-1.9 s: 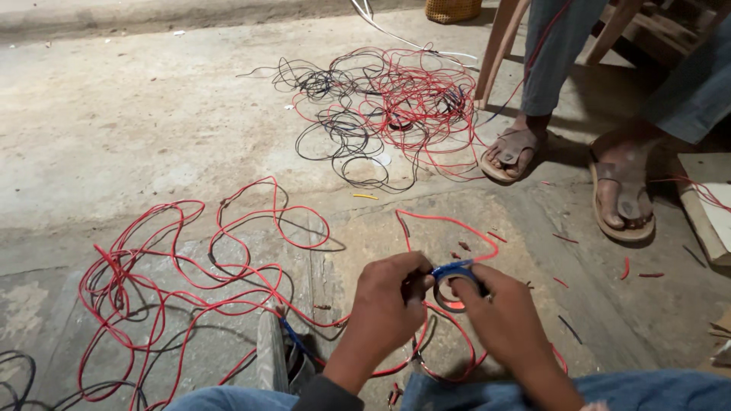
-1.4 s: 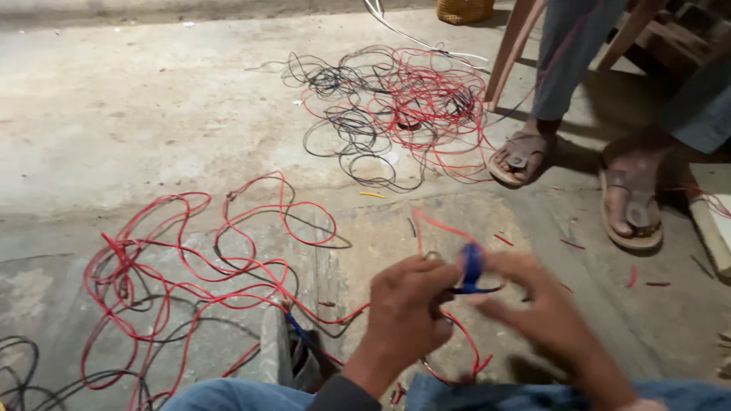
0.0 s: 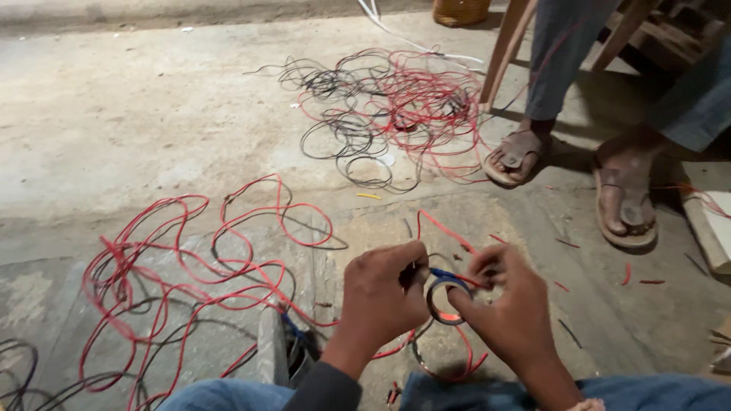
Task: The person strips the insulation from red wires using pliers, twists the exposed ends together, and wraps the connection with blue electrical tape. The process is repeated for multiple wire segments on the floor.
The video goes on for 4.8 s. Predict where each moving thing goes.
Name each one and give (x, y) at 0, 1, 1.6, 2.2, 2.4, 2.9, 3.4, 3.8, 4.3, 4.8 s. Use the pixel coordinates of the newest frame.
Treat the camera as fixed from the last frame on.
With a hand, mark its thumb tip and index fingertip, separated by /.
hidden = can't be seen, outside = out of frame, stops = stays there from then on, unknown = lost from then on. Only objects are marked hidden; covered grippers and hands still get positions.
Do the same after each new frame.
roll of blue electrical tape: (448, 298) (442, 293) (468, 268) (436, 284) (444, 277) (448, 288) (458, 299) (475, 311) (493, 324) (510, 335)
long spliced red wire: (440, 226) (424, 241) (427, 232) (423, 230) (423, 224) (427, 236) (426, 234) (418, 246) (400, 239) (448, 286)
left hand: (420, 269)/(418, 266) (426, 291)/(421, 277) (423, 300)/(431, 288) (404, 268)/(406, 271) (420, 264)/(414, 264) (431, 285)/(433, 280) (429, 289)/(431, 285) (422, 276)/(404, 291) (360, 229)/(346, 248) (403, 232)/(369, 238)
right hand: (454, 289)/(477, 271) (439, 318)/(441, 297) (486, 289)/(462, 267) (462, 279)/(464, 281) (441, 281)/(432, 289) (463, 273)/(455, 275) (466, 266)/(441, 298) (436, 298)/(437, 323) (454, 388)/(448, 394) (485, 280)/(486, 261)

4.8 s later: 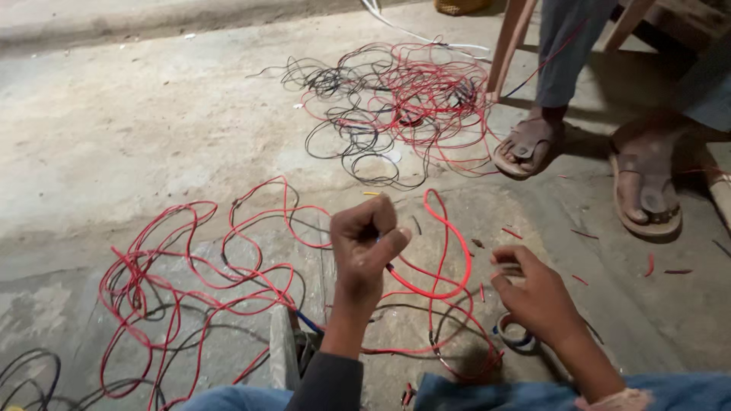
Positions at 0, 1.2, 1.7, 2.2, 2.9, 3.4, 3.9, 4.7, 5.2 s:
long spliced red wire: (455, 290) (462, 318) (538, 299) (532, 282) (420, 267) (461, 250) (496, 226) (490, 294) (456, 320)
left hand: (406, 235)/(371, 243) (481, 344)/(464, 287) (413, 337)/(395, 326) (435, 392)/(430, 299) outside unknown
right hand: (496, 278)/(496, 258) (632, 193)/(618, 202) (674, 187)/(663, 200) (620, 197)/(611, 213) (556, 232)/(551, 243) (498, 264)/(527, 273) (562, 231)/(557, 247) (511, 301)/(510, 240) (475, 328)/(471, 309)

